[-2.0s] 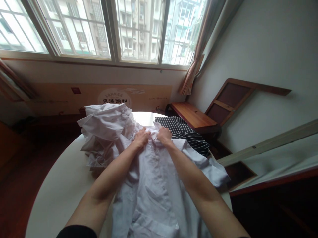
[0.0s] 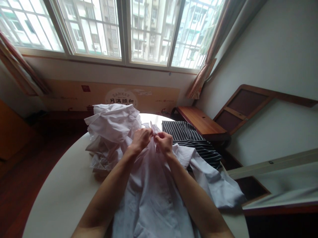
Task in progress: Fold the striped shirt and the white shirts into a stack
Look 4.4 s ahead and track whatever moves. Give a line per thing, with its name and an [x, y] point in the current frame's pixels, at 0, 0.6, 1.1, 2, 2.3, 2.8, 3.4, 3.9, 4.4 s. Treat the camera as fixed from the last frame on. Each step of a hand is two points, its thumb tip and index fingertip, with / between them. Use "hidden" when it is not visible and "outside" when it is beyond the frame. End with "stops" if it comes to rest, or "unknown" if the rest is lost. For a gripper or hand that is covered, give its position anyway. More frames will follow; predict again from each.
white button-up shirt: [154, 190] [155, 190] [156, 190] [156, 190] [156, 191] [157, 194] [158, 198] stops
left hand: [153, 134]/[151, 135] [153, 133]/[152, 134] [155, 134]/[157, 134] [154, 131]/[153, 127] [156, 134]/[154, 135] [143, 136]/[141, 131] [149, 134]/[146, 134] [147, 129]/[146, 129] [149, 131]/[151, 131]
right hand: [155, 135]/[155, 136] [159, 133]/[155, 135] [157, 135]/[156, 135] [158, 133]/[158, 136] [162, 138]/[162, 141] [169, 138]/[167, 133] [164, 138]/[167, 135] [165, 132]/[167, 133] [165, 131]/[163, 131]

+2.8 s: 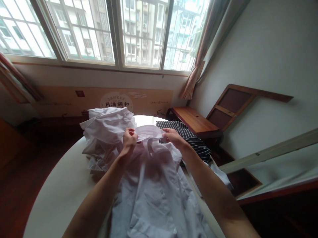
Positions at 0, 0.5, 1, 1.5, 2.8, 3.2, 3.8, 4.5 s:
left hand: [137, 136]/[135, 131] [143, 134]/[140, 134] [140, 130]/[140, 130] [143, 131]/[145, 131] [138, 142]/[138, 133] unknown
right hand: [161, 136]/[159, 132] [157, 137]/[160, 134] [157, 132]/[159, 132] [157, 131]/[156, 130] [164, 130]/[164, 130] [156, 137]/[156, 137] [162, 131]/[161, 127] [168, 132]/[164, 135]

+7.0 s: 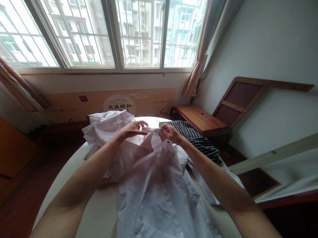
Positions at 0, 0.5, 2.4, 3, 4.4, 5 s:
white button-up shirt: [157, 186] [157, 186] [157, 184] [162, 188] [166, 196] [164, 194]
left hand: [148, 133]/[147, 128] [142, 129]/[144, 130] [137, 124]/[140, 127] [159, 157]/[160, 145] [158, 150]/[155, 148] [157, 144]/[156, 144]
right hand: [160, 131]/[160, 131] [157, 134]/[157, 133] [156, 127]/[154, 124] [164, 141]/[163, 133] [162, 143]/[161, 144] [161, 145]/[162, 147]

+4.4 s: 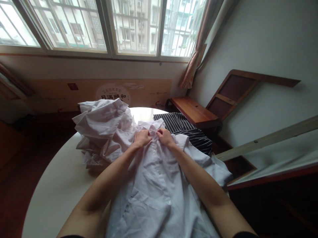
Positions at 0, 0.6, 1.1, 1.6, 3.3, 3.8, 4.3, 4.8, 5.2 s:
left hand: [152, 139]/[149, 137] [151, 133]/[151, 134] [151, 129]/[151, 130] [150, 130]/[151, 131] unknown
right hand: [156, 133]/[156, 134] [155, 135]/[156, 136] [155, 130]/[155, 128] [154, 131]/[154, 129] [154, 133]/[155, 132] [154, 131]/[156, 132] [154, 131]/[153, 132] [153, 131]/[153, 133] [162, 127]/[163, 127]

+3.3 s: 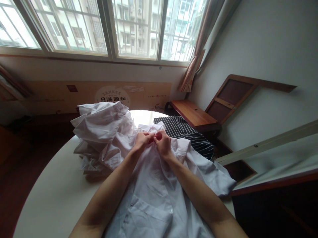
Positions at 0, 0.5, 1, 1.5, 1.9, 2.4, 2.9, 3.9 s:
white button-up shirt: [158, 182] [158, 183] [158, 183] [158, 183] [159, 182] [158, 181] [158, 180] [160, 188]
right hand: [155, 137]/[156, 135] [155, 135]/[157, 136] [154, 135]/[154, 136] [154, 135]/[153, 137] [163, 130]/[164, 131] [171, 140]/[171, 140] [178, 124]/[177, 120] [153, 151]/[153, 148]

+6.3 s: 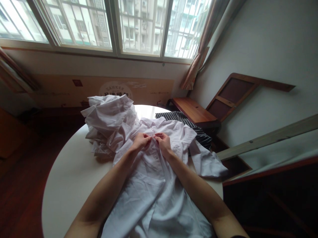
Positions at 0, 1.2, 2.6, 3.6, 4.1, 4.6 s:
white button-up shirt: [158, 173] [158, 171] [153, 152] [154, 157] [157, 161] [156, 162]
left hand: [153, 138]/[150, 142] [150, 139]/[152, 138] [127, 98]/[123, 95] [117, 150]/[120, 147] [152, 183]/[152, 180] [153, 146]/[152, 146]
right hand: [155, 136]/[155, 135] [156, 136]/[159, 135] [183, 107]/[183, 104] [174, 184]/[174, 188] [170, 165]/[167, 164] [157, 145]/[156, 143]

